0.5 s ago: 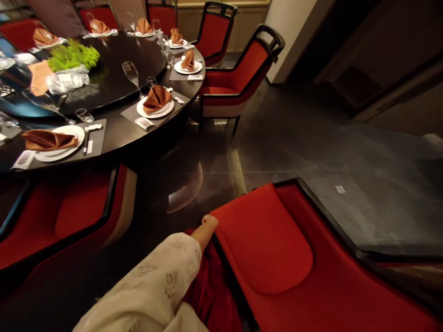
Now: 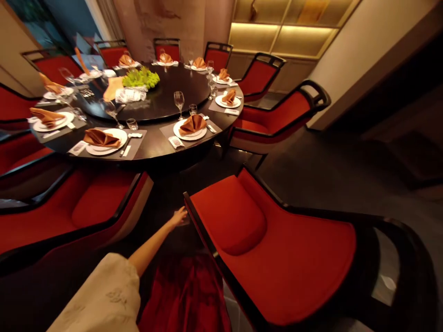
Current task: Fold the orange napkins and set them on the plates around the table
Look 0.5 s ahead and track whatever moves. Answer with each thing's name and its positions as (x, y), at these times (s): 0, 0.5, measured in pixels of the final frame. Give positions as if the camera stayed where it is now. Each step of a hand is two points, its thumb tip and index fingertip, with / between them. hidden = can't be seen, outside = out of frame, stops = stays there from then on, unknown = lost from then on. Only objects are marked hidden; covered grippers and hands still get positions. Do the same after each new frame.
red armchair with black frame: (270, 244) (263, 210)
left hand: (188, 212)/(188, 208) (220, 237)/(231, 254)

